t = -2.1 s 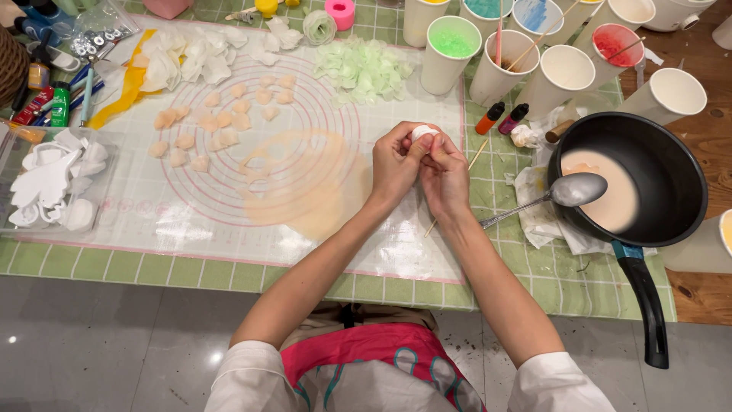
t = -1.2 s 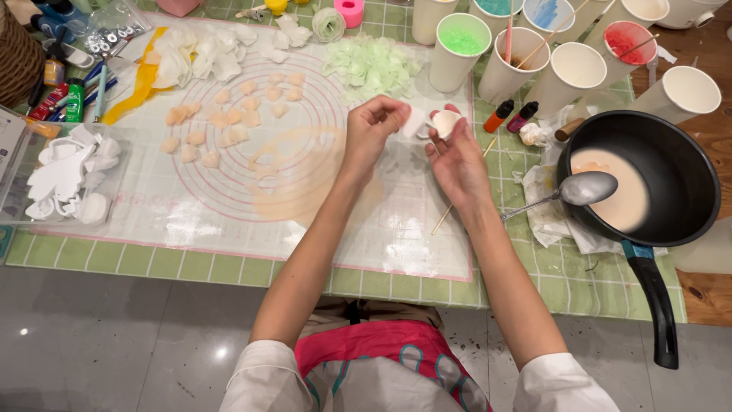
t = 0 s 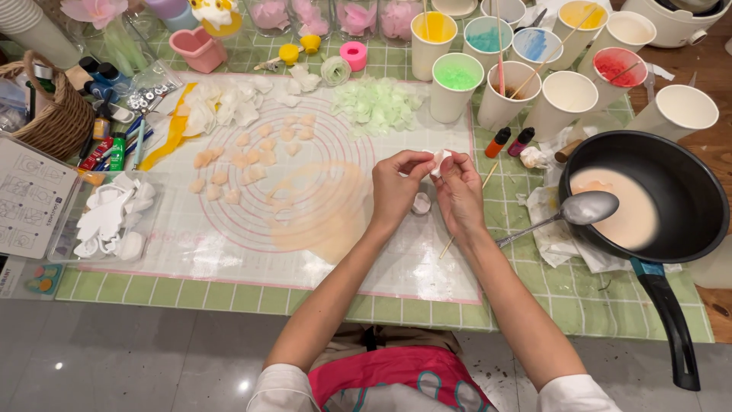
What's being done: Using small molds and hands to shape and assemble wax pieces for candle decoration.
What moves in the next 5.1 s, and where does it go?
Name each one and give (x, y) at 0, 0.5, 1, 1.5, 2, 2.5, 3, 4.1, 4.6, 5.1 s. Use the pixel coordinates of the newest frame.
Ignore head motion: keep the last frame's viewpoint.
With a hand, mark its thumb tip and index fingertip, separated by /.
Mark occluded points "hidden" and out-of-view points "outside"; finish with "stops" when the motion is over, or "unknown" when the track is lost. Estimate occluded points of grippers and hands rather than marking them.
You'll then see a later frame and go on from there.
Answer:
white petal mold, concave half: (443, 162) (439, 160) (439, 184) (441, 182) (445, 180) (442, 179) (442, 183) (447, 183) stops
thin peach wax petal: (439, 160) (433, 159) (412, 160) (416, 161) (419, 158) (417, 157) (412, 162) (414, 158) (415, 159) hidden
left hand: (432, 163)/(431, 157) (424, 157)/(422, 155) (411, 154)/(408, 156) (414, 155)/(416, 155) (416, 155)/(417, 153) (416, 157)/(415, 152) (412, 162)/(412, 158) (406, 155)/(407, 156) (410, 157)/(408, 161) (332, 137)/(328, 137)
right hand: (449, 159)/(448, 153) (455, 154)/(441, 148) (416, 172)/(419, 160) (419, 171)/(419, 160) (422, 167)/(425, 156) (418, 169)/(418, 155) (418, 173)/(416, 160) (423, 167)/(423, 158) (422, 170)/(423, 164) (430, 164)/(427, 158)

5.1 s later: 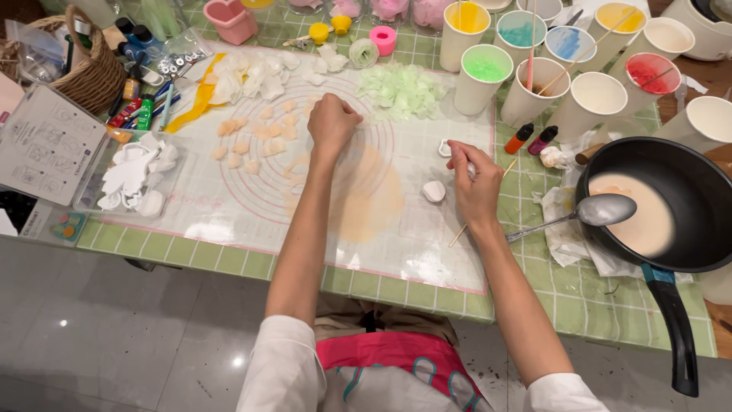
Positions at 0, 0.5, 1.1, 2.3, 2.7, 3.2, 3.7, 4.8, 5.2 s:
white petal mold, concave half: (471, 169) (492, 170) (463, 174) hidden hidden hidden hidden hidden hidden
white petal outline cutter: (445, 148) (448, 154) (366, 152) (334, 174) (339, 178) (339, 173) (341, 175) (339, 178) (345, 180)
left hand: (356, 116)/(351, 115) (435, 155)/(449, 141) (374, 160)/(375, 142) (337, 182)/(332, 164) (339, 187)/(332, 172) (342, 181)/(333, 168) (342, 183)/(336, 168) (337, 194)/(343, 172) (339, 188)/(340, 181)
right hand: (453, 147)/(451, 142) (515, 143)/(493, 138) (448, 153)/(436, 152) (345, 176)/(348, 177) (352, 185)/(355, 185) (352, 184)/(356, 185) (356, 187)/(353, 176) (373, 180)/(362, 174) (376, 182)/(363, 173)

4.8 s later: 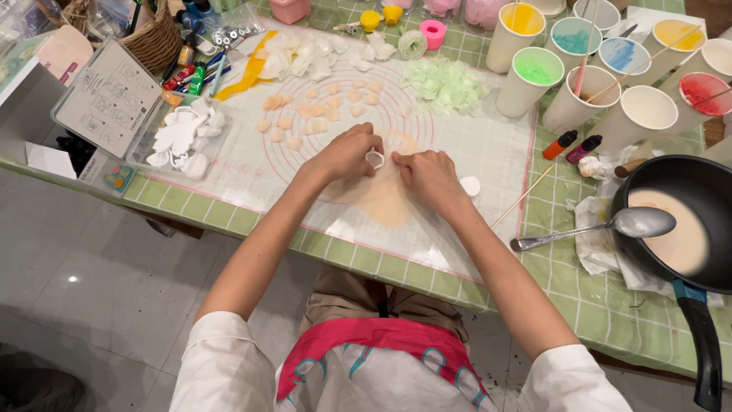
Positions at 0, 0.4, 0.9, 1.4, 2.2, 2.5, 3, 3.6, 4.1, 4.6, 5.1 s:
white petal mold, concave half: hidden hidden hidden (452, 155) hidden hidden (481, 156) (479, 162) (474, 163) (461, 146) (457, 147)
white petal outline cutter: (374, 159) (380, 162) (382, 160) (426, 116) (460, 114) (454, 117) (453, 119) (450, 106) (455, 137) stops
thin peach wax petal: hidden hidden hidden (420, 121) (454, 130) (449, 134) (450, 138) (467, 133) (460, 135) (456, 142) (454, 146)
left hand: (369, 175)/(377, 155) (371, 170)/(373, 164) (372, 170)/(372, 165) (428, 128)/(432, 120) (455, 127)/(461, 120) (451, 130)/(454, 125) (451, 131)/(456, 128) (437, 117)/(446, 110) (457, 127)/(460, 133) (451, 132)/(454, 133) (458, 137)/(457, 137)
right hand: (406, 165)/(395, 159) (409, 167)/(397, 158) (410, 168)/(398, 158) (431, 146)/(438, 118) (460, 140)/(463, 123) (456, 142)/(457, 127) (458, 146)/(455, 139) (476, 138)/(470, 140) (470, 140)/(464, 143) (477, 136)/(464, 131) (473, 138)/(458, 137)

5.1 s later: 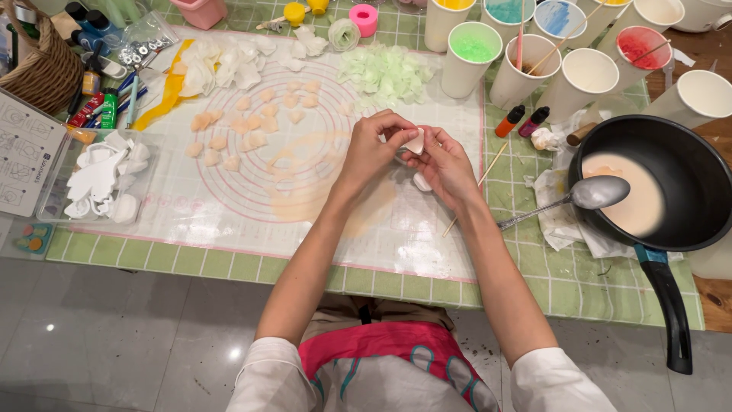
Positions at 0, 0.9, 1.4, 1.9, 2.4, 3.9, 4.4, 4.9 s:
white petal mold, convex half: (421, 182) (421, 182) (425, 157) (419, 129) (423, 131) (428, 132) (427, 131) (415, 126)
white petal mold, concave half: (416, 142) (440, 127) (451, 123) (424, 135) (426, 136) (432, 137) (431, 136) (418, 131)
thin peach wax petal: (413, 142) (439, 126) (451, 122) hidden hidden hidden hidden hidden
left hand: (415, 134)/(415, 133) (417, 124)/(415, 122) (426, 183)/(426, 154) (430, 145)/(409, 126) (426, 149)/(410, 120) (438, 142)/(438, 119) (432, 140)/(431, 128) (417, 120)/(425, 110)
right hand: (431, 130)/(416, 131) (448, 124)/(440, 106) (470, 120)/(456, 103) (439, 130)/(427, 112) (432, 132)/(423, 112) (437, 135)/(431, 117) (442, 132)/(424, 120) (435, 129)/(418, 110)

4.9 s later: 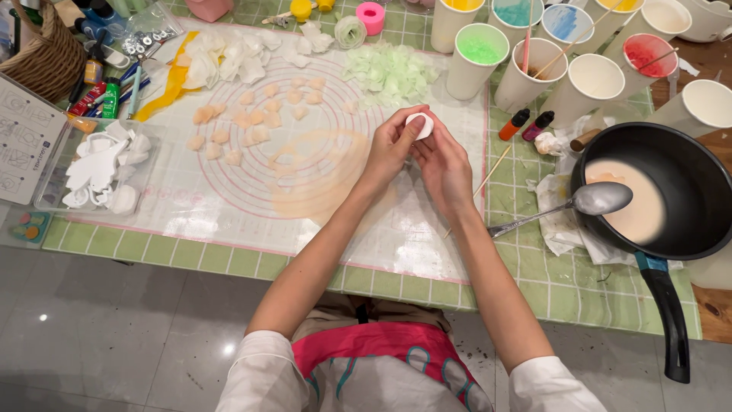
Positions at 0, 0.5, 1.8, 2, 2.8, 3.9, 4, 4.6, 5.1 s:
white petal mold, convex half: (420, 125) (419, 127) (431, 192) stops
white petal mold, concave half: (422, 130) (422, 133) (460, 126) (444, 132) (452, 131) (449, 150) stops
thin peach wax petal: hidden hidden (459, 123) (442, 129) (417, 120) (419, 125) (421, 125) (385, 108) (349, 118)
left hand: (421, 119)/(429, 110) (420, 116)/(429, 115) (428, 135)/(433, 130) (430, 134)/(434, 117) (414, 121)/(410, 120) (417, 125)/(419, 129) (417, 125)/(419, 127) (387, 109)/(388, 103) (316, 111)/(306, 106)
right hand: (439, 128)/(422, 109) (431, 134)/(420, 114) (483, 122)/(460, 114) (464, 126)/(444, 121) (467, 125)/(455, 113) (425, 136)/(435, 125) (425, 137)/(431, 130) (426, 141)/(432, 123) (433, 138)/(433, 131)

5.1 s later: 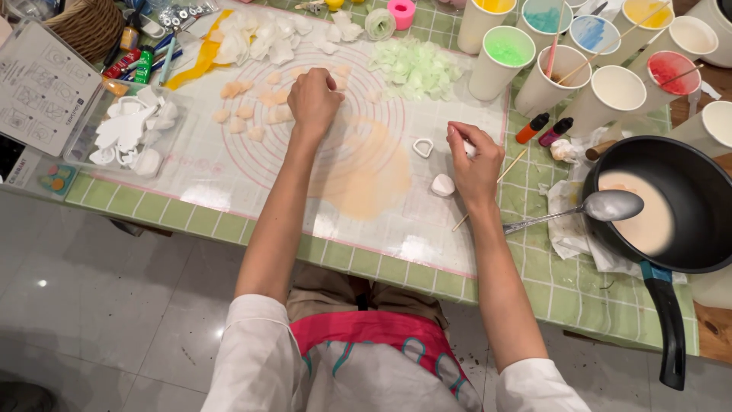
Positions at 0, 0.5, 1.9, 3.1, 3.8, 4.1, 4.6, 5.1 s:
white petal mold, concave half: (469, 148) (477, 149) hidden hidden (426, 149) stops
white petal outline cutter: (423, 148) (423, 148) (380, 145) stops
thin peach wax petal: (371, 104) (338, 110) stops
left hand: (338, 96)/(329, 89) (429, 160)/(420, 138) (386, 157)/(382, 138) (389, 156)/(384, 140) (385, 158)/(379, 141) (385, 148)/(380, 138) (383, 155)/(376, 136) (378, 152)/(382, 140)
right hand: (451, 130)/(452, 124) (460, 128)/(458, 124) (394, 150)/(391, 144) (395, 157)/(394, 158) (415, 152)/(400, 128) (414, 154)/(403, 139) (414, 153)/(403, 139) (403, 159)/(402, 138)

